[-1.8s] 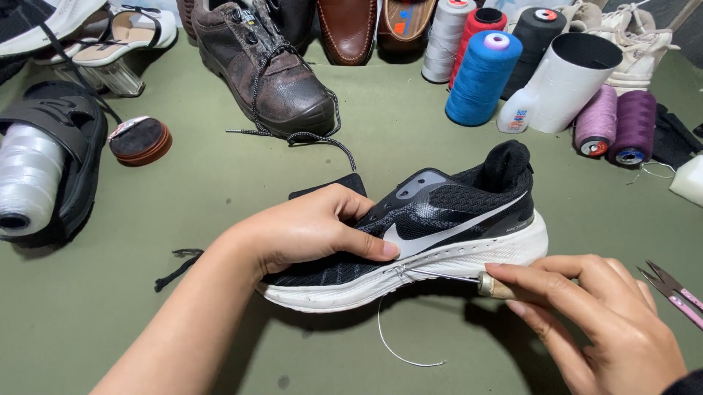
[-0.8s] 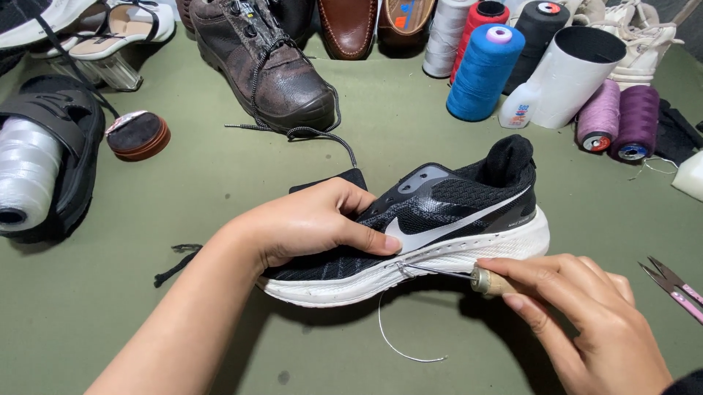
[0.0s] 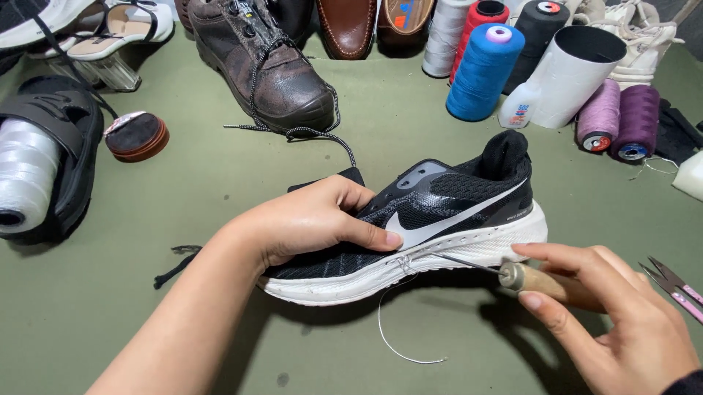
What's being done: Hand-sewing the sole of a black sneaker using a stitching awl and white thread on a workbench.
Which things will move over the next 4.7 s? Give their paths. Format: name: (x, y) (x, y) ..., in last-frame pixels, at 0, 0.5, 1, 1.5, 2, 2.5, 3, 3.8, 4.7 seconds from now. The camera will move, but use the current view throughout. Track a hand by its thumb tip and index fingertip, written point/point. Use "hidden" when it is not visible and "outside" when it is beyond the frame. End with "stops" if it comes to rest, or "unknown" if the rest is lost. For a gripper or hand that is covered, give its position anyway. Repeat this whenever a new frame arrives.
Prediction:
black sneaker with white sole: (417, 226) (417, 228) (417, 233) (410, 214) (411, 215) (408, 213) (408, 211) stops
wooden-handled stitching awl: (525, 280) (499, 284) (493, 290) (488, 297) (481, 296) (476, 304) (476, 305) (633, 274) (576, 305)
length of white thread: (386, 340) (386, 340) (386, 340) (386, 340) (386, 340) (386, 340) (386, 340) (489, 299) (411, 254)
left hand: (399, 244)/(394, 247) (399, 245)/(398, 248) (402, 252)/(398, 254) (395, 232)/(389, 236) (395, 232)/(391, 236) (393, 229)/(390, 234) (391, 226)/(388, 231) (392, 224)/(387, 229) (393, 222)/(390, 223)
right hand: (532, 292)/(515, 263) (505, 301)/(495, 278) (506, 303)/(484, 282) (485, 307)/(483, 282) (478, 304)/(479, 281) (471, 310)/(472, 291) (471, 310)/(472, 294) (611, 270)/(638, 255) (423, 273)/(429, 261)

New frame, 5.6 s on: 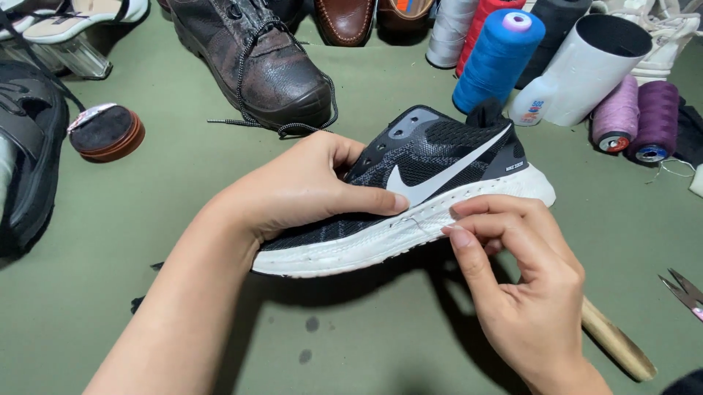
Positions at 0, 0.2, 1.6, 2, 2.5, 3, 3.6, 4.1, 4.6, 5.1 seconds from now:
black sneaker with white sole: (409, 195) (404, 191) (421, 208) (421, 210) (422, 212) (423, 216) (405, 204) (380, 215) (379, 212) (383, 186)
length of white thread: (428, 228) (428, 232) (480, 250) (480, 251) (466, 252) (472, 254) (455, 246) (430, 262) (434, 259) (426, 202)
left hand: (404, 207)/(390, 205) (400, 205)/(389, 198) (427, 206)/(373, 217) (429, 207)/(392, 218) (422, 180)/(386, 219) (430, 206)/(404, 230) (413, 218)/(340, 187) (399, 258)/(348, 226) (400, 240)/(345, 232) (387, 169)/(340, 174)
right hand: (458, 229)/(453, 237) (446, 246)/(440, 251) (490, 247)/(476, 264) (489, 246)/(479, 266) (485, 247)/(478, 270) (488, 249)/(484, 271) (465, 244)/(461, 258) (443, 257)/(451, 269) (453, 256)/(462, 275) (440, 219)/(448, 247)

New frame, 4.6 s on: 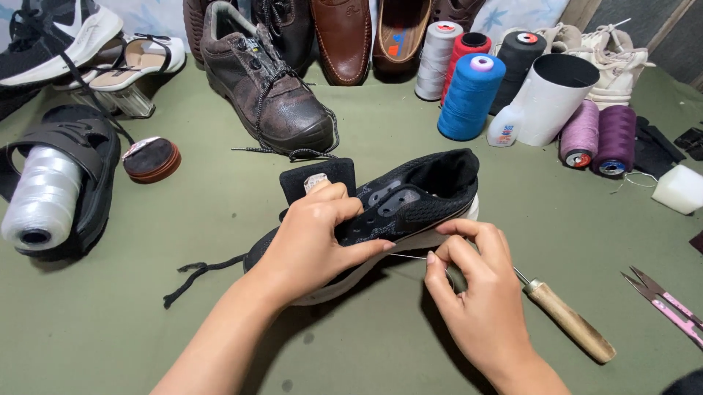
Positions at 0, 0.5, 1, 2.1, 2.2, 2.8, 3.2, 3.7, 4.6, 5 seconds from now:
black sneaker with white sole: (371, 222) (372, 199) (369, 201) (369, 196) (372, 198) (380, 201) (384, 203) (386, 204) (381, 201) (362, 198)
wooden-handled stitching awl: (558, 311) (558, 311) (558, 311) (558, 311) (558, 311) (528, 304) (479, 287) (460, 266) (425, 292) (406, 310)
length of white thread: (413, 257) (398, 212) (381, 212) (413, 227) (413, 227) (413, 227) (413, 227) (413, 227) (413, 227) hidden
left hand: (390, 245)/(343, 238) (376, 185)/(337, 190) (376, 185)/(340, 194) (370, 180)/(310, 178) (373, 182)/(319, 185) (376, 183)/(338, 204) (380, 189)/(332, 206) (381, 192)/(330, 207) (382, 204)/(333, 209) (366, 249)/(330, 256)
right hand: (434, 258)/(442, 274) (414, 222)/(422, 244) (414, 213)/(410, 237) unknown

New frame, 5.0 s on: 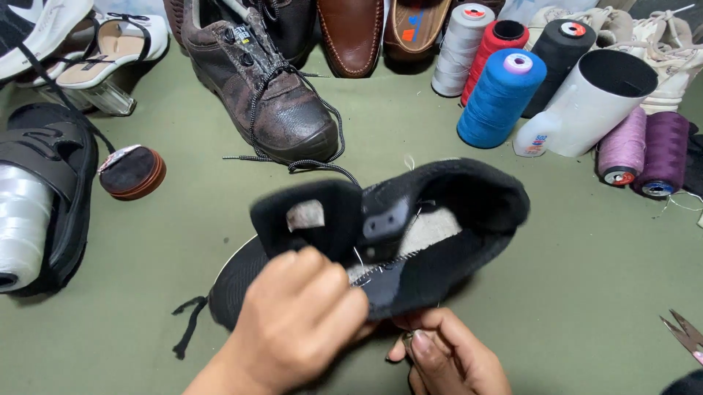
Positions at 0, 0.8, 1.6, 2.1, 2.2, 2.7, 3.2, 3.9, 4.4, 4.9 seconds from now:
black sneaker with white sole: (373, 247) (379, 265) (376, 292) (352, 287) (354, 286) (379, 267) (379, 279) (384, 278) (385, 273) (386, 271)
wooden-handled stitching awl: (415, 347) hidden hidden (442, 326) (441, 340) hidden hidden hidden hidden hidden
left hand: (378, 322)/(334, 314) (319, 324)/(288, 364) (324, 345)/(345, 355) (356, 328)/(324, 351) (361, 329)/(323, 348) (351, 272)/(343, 287) (336, 306)/(326, 319) (355, 279)/(352, 291) (377, 280)/(366, 286) (379, 353)/(371, 284)
right hand: (417, 337)/(396, 329) (429, 364)/(408, 339) (443, 348)/(436, 321) (413, 334)/(454, 271) (412, 340)/(439, 289) (415, 321)/(427, 304) (439, 337)/(419, 319) (427, 332)/(421, 322) (430, 330)/(427, 309) (429, 348)/(429, 315)

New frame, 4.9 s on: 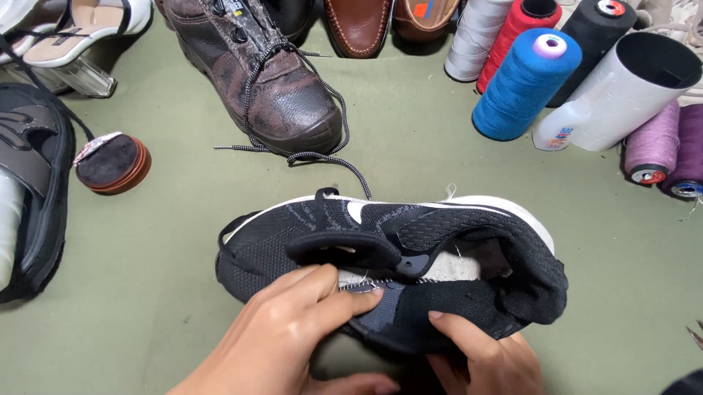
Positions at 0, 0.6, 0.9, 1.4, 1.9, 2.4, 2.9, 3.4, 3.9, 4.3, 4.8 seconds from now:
black sneaker with white sole: (393, 272) (387, 253) (389, 231) (396, 224) (394, 223) (393, 220) (384, 209) (390, 212) (386, 257) (392, 266) (390, 243)
wooden-handled stitching awl: hidden (445, 333) (427, 317) (413, 324) (425, 335) (414, 344) (429, 350) (516, 343) (515, 356) (528, 383) (480, 360)
length of white thread: hidden hidden hidden (435, 276) (435, 276) (438, 278) (435, 273) (438, 276) (435, 299) (422, 305) (404, 313)
left hand: (388, 370)/(379, 293) (366, 301)/(368, 279) (381, 283)/(362, 267) (383, 263)/(369, 250) (394, 260)/(372, 241) (392, 245)/(371, 218) (391, 233)/(368, 211) (398, 247)/(358, 244) (390, 284)/(340, 287) (380, 267)/(344, 280) (388, 226)/(347, 242)
right hand: (436, 350)/(437, 317) (417, 324)/(449, 269) (416, 301)/(472, 227) (406, 309)/(474, 224) (408, 316)/(467, 256) (410, 303)/(392, 270) (417, 329)/(395, 295) (492, 329)/(483, 293) (482, 345)/(470, 313) (491, 369)/(478, 331) (458, 354)/(436, 311)

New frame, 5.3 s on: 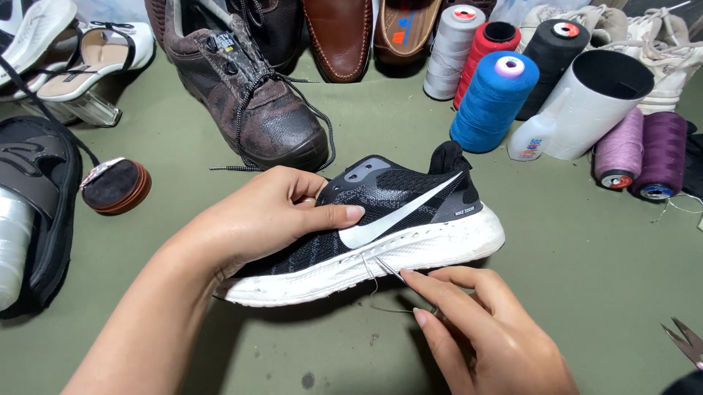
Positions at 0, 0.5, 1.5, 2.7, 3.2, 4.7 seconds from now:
black sneaker with white sole: (366, 230) (366, 245) (367, 257) (364, 253) (376, 282) (366, 249)
wooden-handled stitching awl: (448, 323) (432, 329) (437, 346) (437, 337) (478, 356) (453, 324)
left hand: (365, 215)/(301, 217) (370, 245)/(322, 252) (366, 305)/(335, 320) (351, 281)/(354, 278) (344, 297)/(352, 290) (339, 308)/(330, 272)
right hand: (428, 313)/(406, 275) (429, 320)/(403, 283) (412, 339)/(410, 318) (397, 329)/(452, 250) (444, 352)/(446, 326) (409, 313)/(416, 262)

